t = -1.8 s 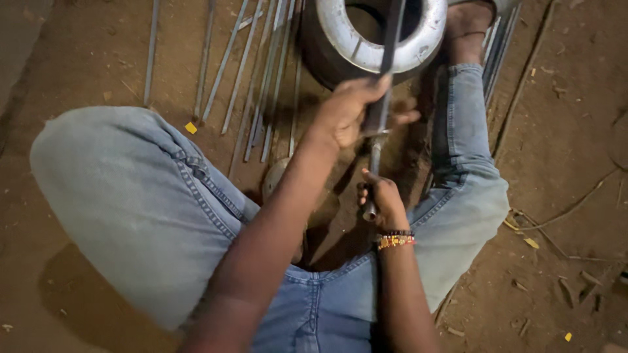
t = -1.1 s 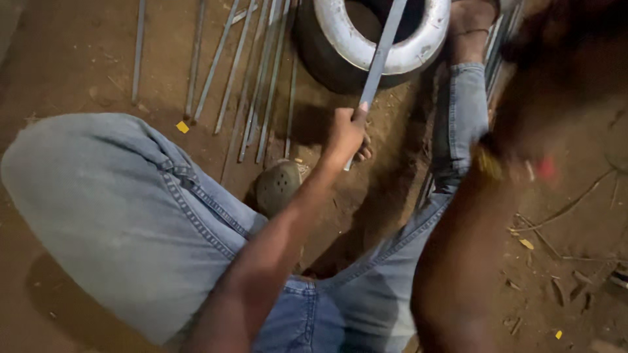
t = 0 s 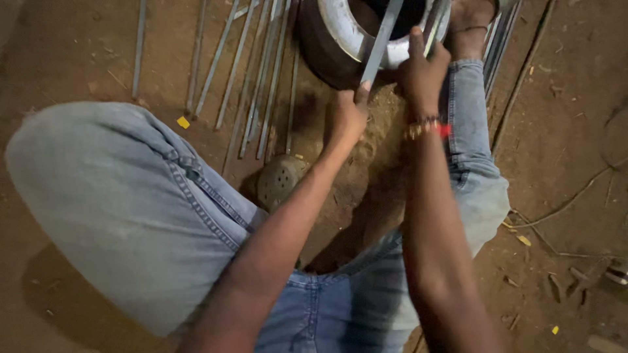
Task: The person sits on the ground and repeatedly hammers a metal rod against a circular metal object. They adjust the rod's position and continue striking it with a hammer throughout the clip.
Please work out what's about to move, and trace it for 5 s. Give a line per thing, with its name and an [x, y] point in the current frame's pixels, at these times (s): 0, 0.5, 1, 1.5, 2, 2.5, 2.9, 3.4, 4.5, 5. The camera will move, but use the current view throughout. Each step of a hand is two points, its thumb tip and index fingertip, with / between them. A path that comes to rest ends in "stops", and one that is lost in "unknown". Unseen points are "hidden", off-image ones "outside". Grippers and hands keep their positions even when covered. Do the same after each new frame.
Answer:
metal-handled hammer: [434, 22] [512, 31] [429, 101] [366, 188] [362, 220] [380, 182] [520, 148] [468, 85] [434, 96] [378, 180]
wide flat metal bar: [381, 44] [377, 46] [380, 44] [438, 60] [447, 55] [381, 55] [357, 50] [363, 52] [372, 35] [442, 56]
left hand: [363, 87]/[359, 95] [361, 87]/[359, 111] [375, 85]/[374, 96] [421, 43]/[444, 49] [417, 43]/[440, 41] [394, 67]/[388, 65] [359, 51]/[356, 79] [362, 52]/[359, 82] [364, 56]/[359, 84] [444, 53]/[453, 83]
right hand: [416, 32]/[409, 50] [472, 50]/[448, 65] [400, 145]/[403, 159] [358, 196]/[359, 208] [359, 195]/[357, 195] [376, 190]/[374, 197] [475, 157]/[460, 158] [418, 111]/[442, 98] [390, 142]/[399, 147] [370, 181]/[371, 189]

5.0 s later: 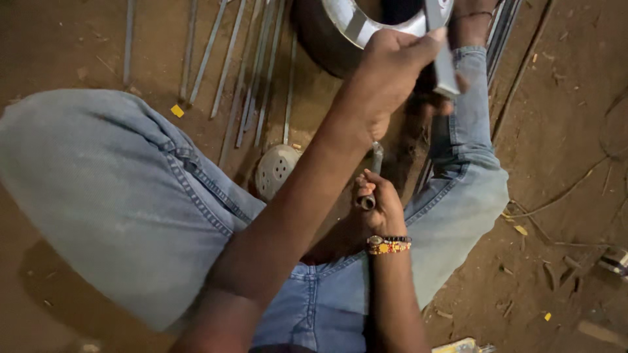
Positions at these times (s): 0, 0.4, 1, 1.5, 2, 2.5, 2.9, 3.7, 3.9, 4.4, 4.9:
metal-handled hammer: [374, 169] [378, 170] [539, 103] [461, 50] [367, 178] [373, 175] [374, 167] [386, 53] [455, 70] [380, 168] [379, 170]
wide flat metal bar: [438, 34] [464, 33] [377, 42] [352, 36] [398, 45] [458, 48] [415, 44] [355, 37] [359, 35] [460, 44] [470, 49]
left hand: [440, 30]/[449, 62] [443, 14]/[475, 29] [374, 87]/[363, 102] [352, 82]/[345, 90] [401, 48]/[406, 51] [414, 25]/[420, 28] unknown
right hand: [367, 170]/[368, 178] [382, 163]/[371, 170] [449, 148]/[467, 131] [420, 85]/[426, 80] [359, 178]/[364, 186] [373, 169]/[368, 174] [374, 163]/[370, 169] [384, 74]/[387, 73] [407, 114]/[406, 117] [375, 168]/[373, 174] [375, 167]/[372, 173]

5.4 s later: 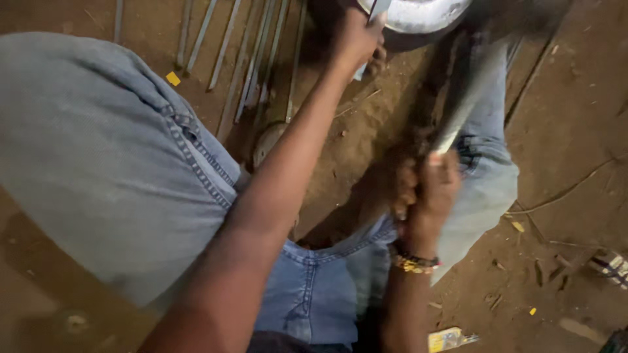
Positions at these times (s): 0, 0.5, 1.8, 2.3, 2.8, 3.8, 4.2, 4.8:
metal-handled hammer: [466, 103] [441, 31] [381, 162] [384, 160] [383, 160] [383, 156] [385, 163] [375, 155]
wide flat metal bar: [378, 12] [373, 7] [486, 23] [480, 27] hidden hidden [415, 27] outside
left hand: [387, 16]/[379, 41] [377, 13]/[370, 38] outside/[474, 9] outside/[470, 16] unknown
right hand: [432, 157]/[422, 159] [416, 62]/[413, 67] [379, 161]/[375, 167] [381, 157]/[379, 165] [380, 157]/[378, 167] [380, 156]/[381, 167] [380, 158]/[384, 170] [372, 156]/[372, 164]

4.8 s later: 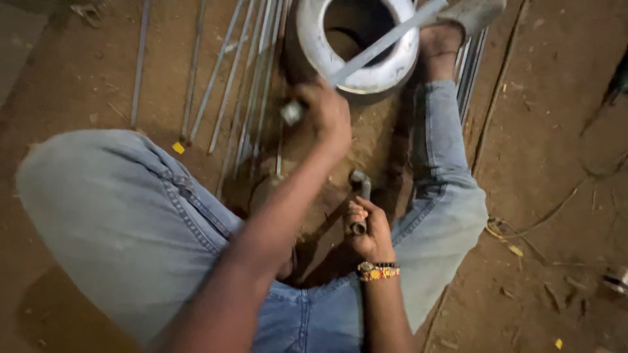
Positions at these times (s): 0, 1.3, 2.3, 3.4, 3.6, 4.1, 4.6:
metal-handled hammer: [362, 198] [365, 204] [366, 202] [455, 86] [397, 68] [380, 187] [363, 202]
wide flat metal bar: [368, 54] [370, 58] [367, 69] [347, 96] [350, 95] [353, 105] [405, 98]
left hand: [327, 106]/[317, 92] [367, 67]/[393, 74] [355, 64]/[376, 79] [345, 114]/[349, 138] [350, 113]/[351, 137] [349, 103]/[359, 118] [391, 80]/[410, 87]
right hand: [359, 199]/[360, 207] [362, 199]/[361, 208] [368, 197]/[361, 205] [414, 140]/[415, 136] [383, 79]/[409, 65] [362, 208]/[363, 218] [359, 203]/[360, 209]

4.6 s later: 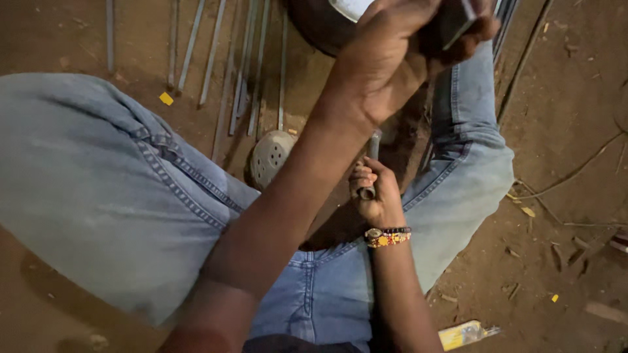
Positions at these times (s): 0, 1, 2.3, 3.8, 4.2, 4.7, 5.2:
metal-handled hammer: [372, 157] [371, 191] [373, 153] [382, 152] [386, 149] [391, 145] [397, 140]
wide flat metal bar: [459, 20] [472, 15] hidden hidden hidden hidden hidden
thin metal rod: [190, 45] [190, 45] [190, 45] [400, 35] outside hidden [374, 66]
left hand: outside/[470, 3] outside [239, 80]/[221, 68] [377, 92]/[369, 106] [503, 113]/[517, 111] [543, 86]/[561, 88] [355, 157]/[349, 167]
right hand: [367, 158]/[368, 165] [369, 163]/[376, 165] [369, 153]/[370, 162] [373, 148]/[381, 160] [382, 142]/[379, 143] [367, 138]/[364, 137] [377, 161]/[376, 166]

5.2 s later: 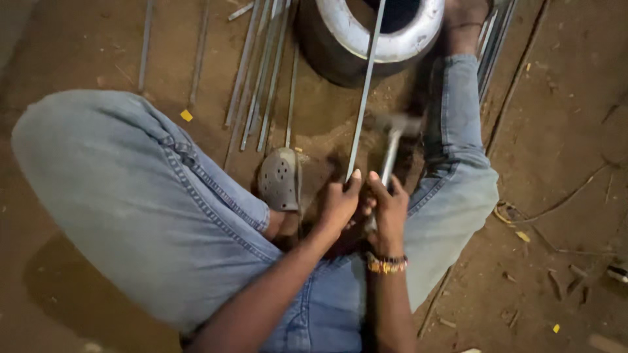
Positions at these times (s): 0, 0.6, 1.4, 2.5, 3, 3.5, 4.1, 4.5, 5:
metal-handled hammer: [390, 157] [424, 7] [428, 79] [437, 73] [439, 12] [430, 55] [424, 71] [419, 81] [419, 92]
thin metal rod: [366, 90] [372, 72] [372, 67] [366, 89] [365, 84] [365, 84] [512, 120] [495, 127] [359, 105]
left hand: [352, 172]/[347, 183] [345, 177]/[340, 194] [358, 165]/[357, 162] [340, 191]/[337, 196] [340, 190]/[336, 203] [343, 180]/[346, 193] [490, 141]/[509, 125] [482, 155]/[503, 163] [352, 189]/[346, 195]
right hand: [371, 175]/[371, 180] [410, 39]/[446, 8] [399, 129]/[430, 102] [407, 117]/[426, 96] [417, 36]/[448, 8] [410, 102]/[438, 79] [397, 147]/[421, 131] [392, 142]/[412, 128] [400, 124]/[414, 110]

